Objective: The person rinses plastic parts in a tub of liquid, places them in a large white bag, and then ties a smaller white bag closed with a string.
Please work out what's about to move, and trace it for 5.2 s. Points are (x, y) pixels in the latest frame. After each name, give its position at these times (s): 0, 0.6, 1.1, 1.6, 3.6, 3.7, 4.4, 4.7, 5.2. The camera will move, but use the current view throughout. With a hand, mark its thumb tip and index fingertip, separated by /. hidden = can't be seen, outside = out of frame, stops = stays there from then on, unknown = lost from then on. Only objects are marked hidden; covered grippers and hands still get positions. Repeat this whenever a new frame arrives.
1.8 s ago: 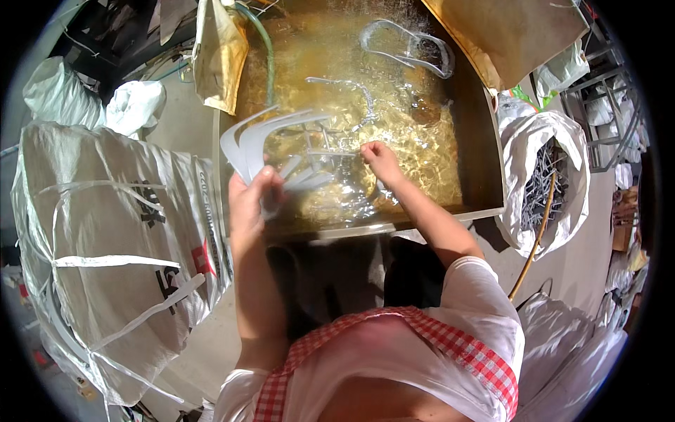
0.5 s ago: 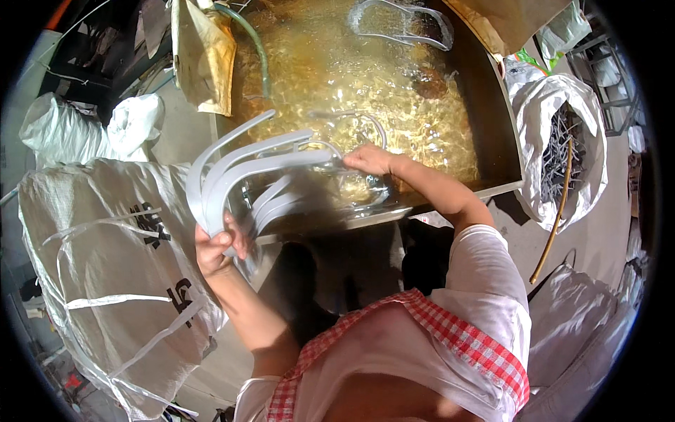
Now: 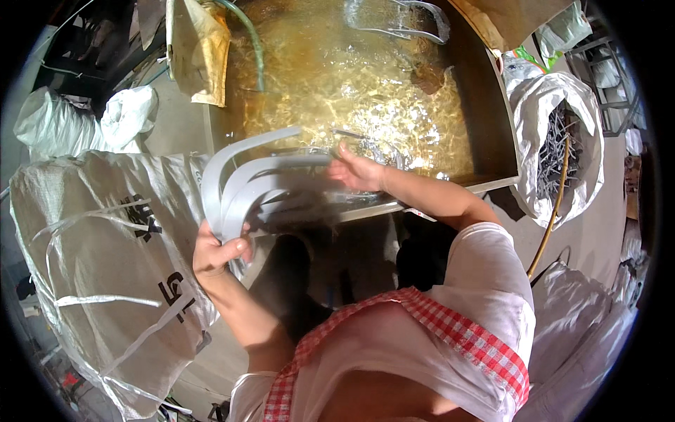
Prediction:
bundle of curved gray plastic strips: (243, 185) (251, 180) (278, 152) (362, 128) (317, 64) (317, 63) (253, 78) (330, 118) (345, 142)
gray molded plastic loop frame: (350, 169) (372, 160) (387, 122) (401, 42) hidden hidden hidden hidden hidden
thin gray plastic sprue: hidden hidden hidden hidden (374, 124) (375, 129) (458, 100) (372, 88) (269, 178)
left hand: (243, 244)/(242, 223) (257, 226)/(255, 215) (285, 186)/(278, 182) (362, 163)/(355, 148) (290, 133)/(235, 112) (307, 126)/(249, 109) (262, 140)/(241, 128) (306, 152)/(292, 124) (401, 185)/(396, 162)
right hand: (336, 146)/(325, 166) (381, 118)/(363, 135) (400, 91)/(390, 92) (387, 45)/(383, 48) (358, 77)/(358, 71) (355, 82)/(356, 73) (405, 102)/(406, 95) (361, 90)/(363, 77) (276, 173)/(273, 174)

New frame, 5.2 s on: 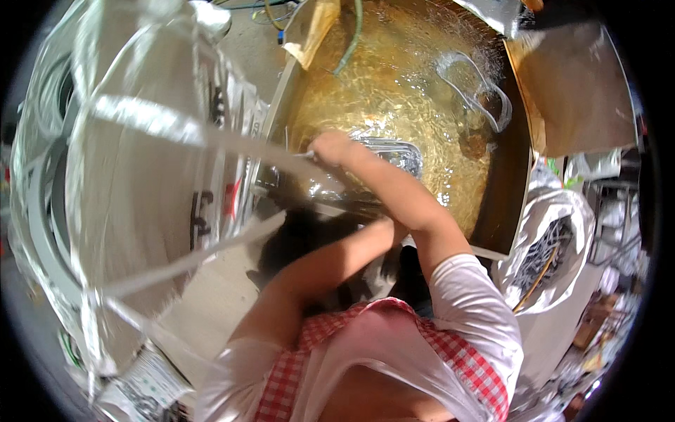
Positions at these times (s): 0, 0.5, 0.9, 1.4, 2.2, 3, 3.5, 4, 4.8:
thin gray plastic sprue: (308, 156) (332, 129) (578, 263) hidden hidden hidden hidden hidden hidden
left hand: (425, 217)/(429, 197) (417, 230)/(419, 215) (384, 238)/(394, 214) (388, 259)/(402, 226) (254, 234)/(250, 215) (413, 230)/(419, 214) (389, 224)/(393, 197) (365, 222)/(372, 200) (371, 218)/(378, 188)
right hand: (318, 155)/(313, 154) (348, 141)/(340, 133) (571, 257)/(580, 252) (477, 232)/(487, 217) (433, 287)/(439, 281) (469, 204)/(472, 195) (463, 149)/(469, 132) (455, 143)/(460, 132) (470, 147)/(480, 153)

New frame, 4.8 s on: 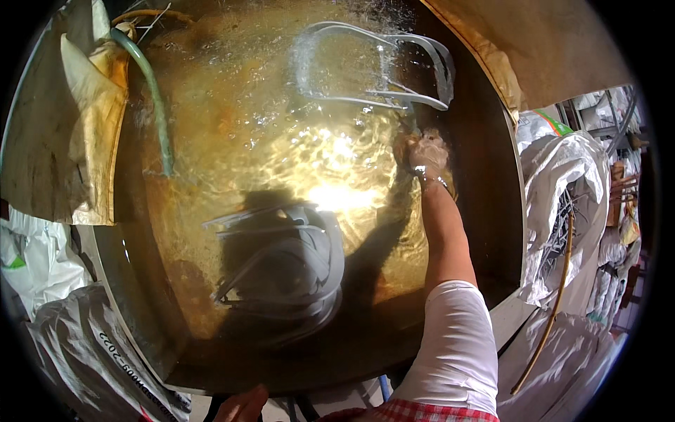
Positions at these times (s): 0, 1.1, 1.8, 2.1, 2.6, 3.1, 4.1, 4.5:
gray molded plastic loop frame: (374, 66) (398, 55) hidden hidden hidden hidden hidden hidden
left hand: outside/(263, 392) (303, 413)/(292, 385) (313, 396)/(311, 374) (337, 397)/(332, 370) (338, 394)/(334, 369) (336, 404)/(332, 383) (341, 389)/(339, 365) (343, 392)/(340, 370)
right hand: (410, 142)/(427, 140) (346, 105)/(338, 88) (325, 204)/(318, 174) (413, 274)/(423, 253) (410, 298)/(419, 288) (411, 296)/(416, 293) stops

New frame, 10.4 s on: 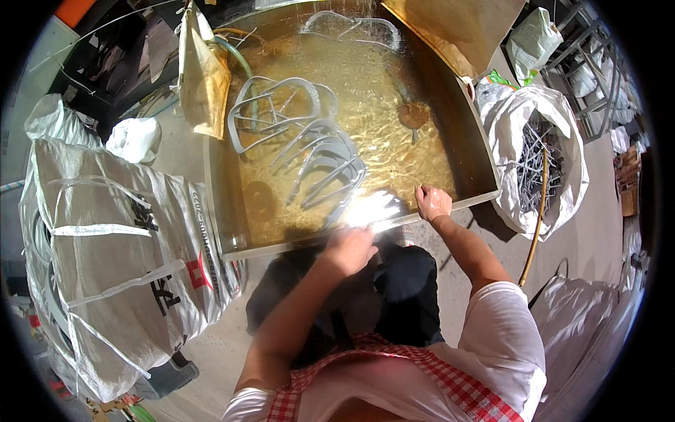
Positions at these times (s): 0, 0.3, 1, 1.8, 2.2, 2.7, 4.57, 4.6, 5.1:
bundle of curved gray plastic strips: (327, 165) (327, 165) (327, 165) (327, 165) (327, 165) (327, 165) (316, 174) (314, 176) (308, 179)
gray molded plastic loop frame: (350, 30) (350, 30) (350, 30) (350, 30) (350, 30) (363, 43) (288, 88) stops
left hand: (374, 248)/(369, 235) (374, 250)/(368, 236) (354, 239)/(349, 214) (323, 231)/(315, 210) (320, 226)/(316, 203) (324, 227)/(319, 201) (357, 236)/(358, 224) (357, 237)/(358, 224) (359, 244)/(359, 229)
right hand: (418, 188)/(423, 196) (418, 188)/(423, 197) (393, 118)/(401, 108) (384, 64)/(384, 41) (389, 58)/(389, 39) (390, 74)/(393, 73) (318, 156)/(308, 143) (321, 163)/(309, 150) (270, 130)/(248, 101)

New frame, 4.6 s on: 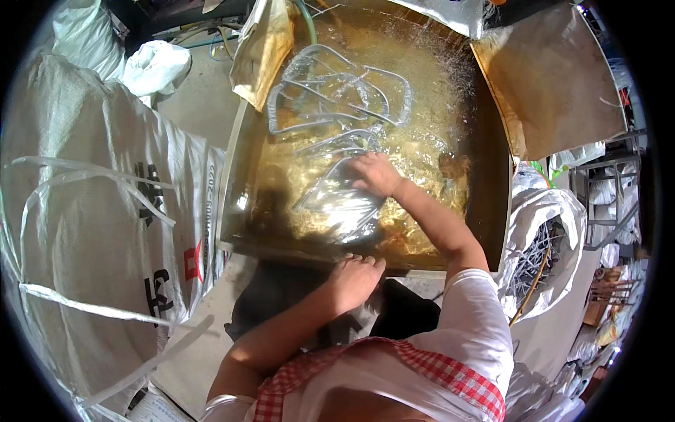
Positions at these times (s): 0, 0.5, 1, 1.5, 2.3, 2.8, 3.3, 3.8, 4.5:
bundle of curved gray plastic strips: (344, 192) (338, 192) (338, 192) (338, 192) (338, 192) (338, 192) (338, 192) (358, 214) (361, 212)
gray molded plastic loop frame: (327, 105) (325, 100) (337, 101) (342, 106) (318, 115) (329, 127) stops
gray molded plastic loop frame: (354, 90) (354, 90) (354, 96) (350, 97) (348, 104) (348, 110) stops
left hand: (370, 277)/(374, 264) (369, 284)/(373, 269) (358, 284)/(365, 266) (357, 290)/(368, 268) (350, 305)/(364, 273) (356, 284)/(362, 269) (371, 265)/(371, 250) (365, 199)/(357, 198) (381, 189)/(386, 191)
right hand: (357, 182)/(350, 163) (314, 120)/(306, 80) (322, 132)/(317, 119) (309, 143)/(306, 112) (286, 130)/(302, 123) (305, 137)/(300, 118) (388, 194)/(398, 189) (370, 201)/(378, 200) (369, 233)/(385, 192)

